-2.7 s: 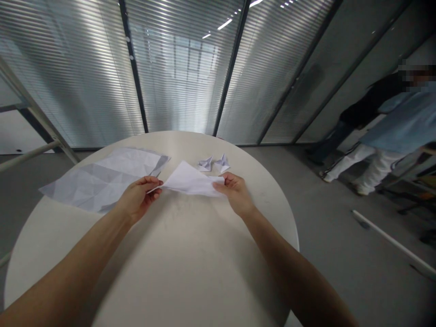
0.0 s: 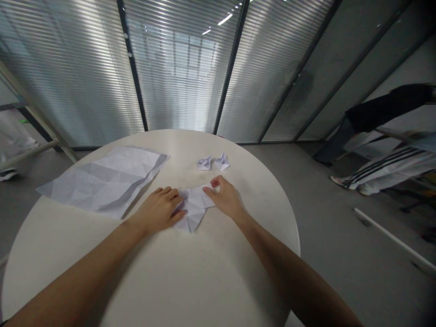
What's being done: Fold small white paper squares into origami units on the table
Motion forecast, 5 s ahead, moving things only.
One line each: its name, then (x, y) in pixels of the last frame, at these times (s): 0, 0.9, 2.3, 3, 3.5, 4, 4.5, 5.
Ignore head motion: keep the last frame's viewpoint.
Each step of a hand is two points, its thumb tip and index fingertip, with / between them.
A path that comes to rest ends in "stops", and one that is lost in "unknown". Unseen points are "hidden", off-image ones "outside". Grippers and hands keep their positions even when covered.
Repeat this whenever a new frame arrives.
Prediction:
creased white paper sheet: (193, 207) (179, 215) (199, 177) (166, 182) (122, 157) (113, 165) (103, 174) (103, 174)
white origami paper boat: (222, 162) (222, 162) (222, 162) (222, 162) (222, 162) (222, 162) (218, 164) (187, 191)
left hand: (186, 212)/(183, 205) (178, 200)/(176, 197) (184, 196)/(183, 197) (160, 175)/(162, 194) (82, 157)/(85, 163) unknown
right hand: (206, 190)/(210, 183) (191, 219)/(189, 203) (230, 174)/(216, 170) (153, 242)/(173, 180) (191, 146)/(194, 147) (196, 158)/(200, 153) (224, 169)/(223, 169) (202, 193)/(198, 195)

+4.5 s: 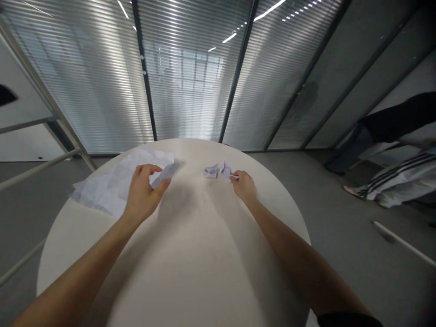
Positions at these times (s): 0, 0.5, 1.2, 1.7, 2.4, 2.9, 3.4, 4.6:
white origami paper boat: (227, 172) (201, 197) (201, 192) (203, 202) (209, 202) (208, 202) (198, 194) (200, 195)
left hand: (169, 179)/(161, 171) (191, 194)/(198, 193) (188, 189)/(186, 192) (196, 200)/(197, 200) (200, 208)/(207, 195) (199, 209)/(201, 197) (188, 198)/(196, 187) (193, 200)/(195, 200)
right hand: (233, 177)/(232, 177) (213, 199)/(210, 201) (214, 196)/(219, 199) (210, 201)/(208, 199) (209, 205)/(201, 192) (206, 208)/(199, 196) (204, 204)/(204, 193) (209, 201)/(208, 202)

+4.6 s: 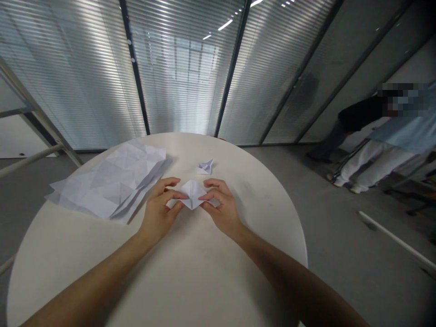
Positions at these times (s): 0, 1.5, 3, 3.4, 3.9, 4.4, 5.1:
white origami paper boat: (191, 194) (191, 199) (194, 204) (197, 202) (199, 204) (190, 195) (192, 201)
left hand: (185, 199)/(187, 199) (181, 195)/(185, 193) (185, 194)/(188, 201) (187, 195)/(192, 197) (187, 208)/(196, 200) (178, 201)/(190, 194) (183, 207)/(184, 201)
right hand: (201, 200)/(200, 201) (201, 207)/(198, 195) (205, 194)/(202, 191) (198, 208)/(199, 184) (201, 211)/(194, 203) (207, 200)/(195, 190) (202, 206)/(199, 197)

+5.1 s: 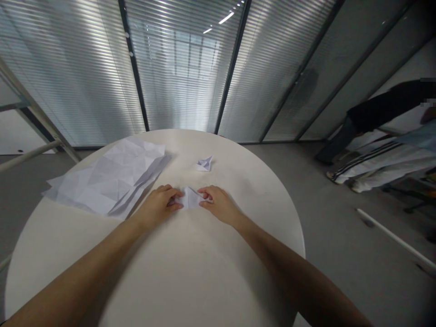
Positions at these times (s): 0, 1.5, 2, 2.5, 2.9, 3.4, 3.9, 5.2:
white origami paper boat: (191, 198) (189, 205) (189, 205) (190, 207) (191, 205) (185, 193) (197, 189) (189, 196)
left hand: (182, 204)/(183, 197) (177, 201)/(182, 201) (181, 200)/(185, 202) (179, 201)/(183, 200) (184, 204)/(185, 191) (176, 191)/(179, 184) (193, 214)/(187, 179) (173, 193)/(175, 188)
right hand: (201, 203)/(198, 193) (193, 220)/(192, 203) (197, 199)/(196, 199) (198, 205)/(196, 201) (199, 211)/(197, 187) (202, 211)/(195, 188) (206, 188)/(209, 197) (200, 196)/(199, 185)

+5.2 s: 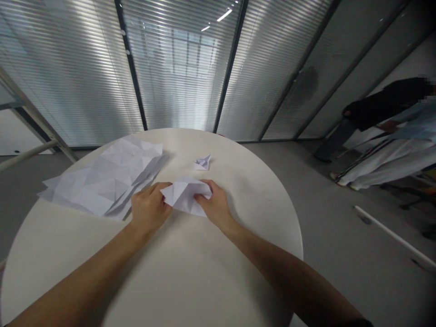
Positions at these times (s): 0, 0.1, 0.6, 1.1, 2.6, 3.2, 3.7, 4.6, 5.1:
white origami paper boat: (187, 195) (182, 192) (182, 190) (190, 196) (190, 199) (190, 214) (192, 215) (194, 194) (188, 183)
left hand: (171, 193)/(172, 188) (167, 185)/(163, 178) (165, 188)/(162, 172) (170, 204)/(175, 205) (166, 183)/(163, 179) (174, 202)/(180, 200) (176, 198)/(180, 190) (166, 182)/(166, 180) (157, 177)/(150, 171)
right hand: (198, 195)/(197, 184) (202, 195)/(199, 182) (208, 194)/(196, 186) (207, 209)/(202, 198) (214, 181)/(216, 180) (195, 216)/(196, 206) (205, 196)/(200, 190) (222, 177)/(224, 175) (219, 181)/(218, 189)

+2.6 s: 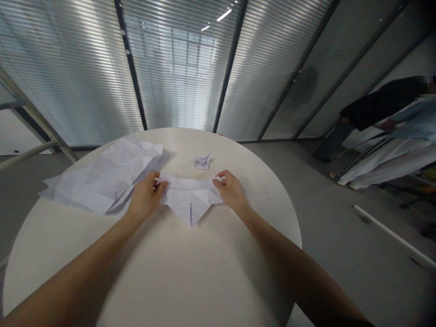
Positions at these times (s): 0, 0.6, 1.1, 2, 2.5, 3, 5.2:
white origami paper boat: (191, 198) (190, 212) (193, 214) (195, 193) (189, 181) (203, 189) (112, 175)
left hand: (166, 182)/(163, 178) (175, 201)/(181, 199) (176, 197)/(180, 189) (167, 181)/(167, 179) (157, 176)/(151, 170) (200, 219)/(195, 190) (73, 171)/(23, 157)
right hand: (215, 180)/(216, 179) (195, 214)/(196, 205) (205, 194)/(200, 189) (222, 176)/(224, 174) (219, 180)/(218, 188) (216, 175)/(212, 182) (211, 181)/(210, 178)

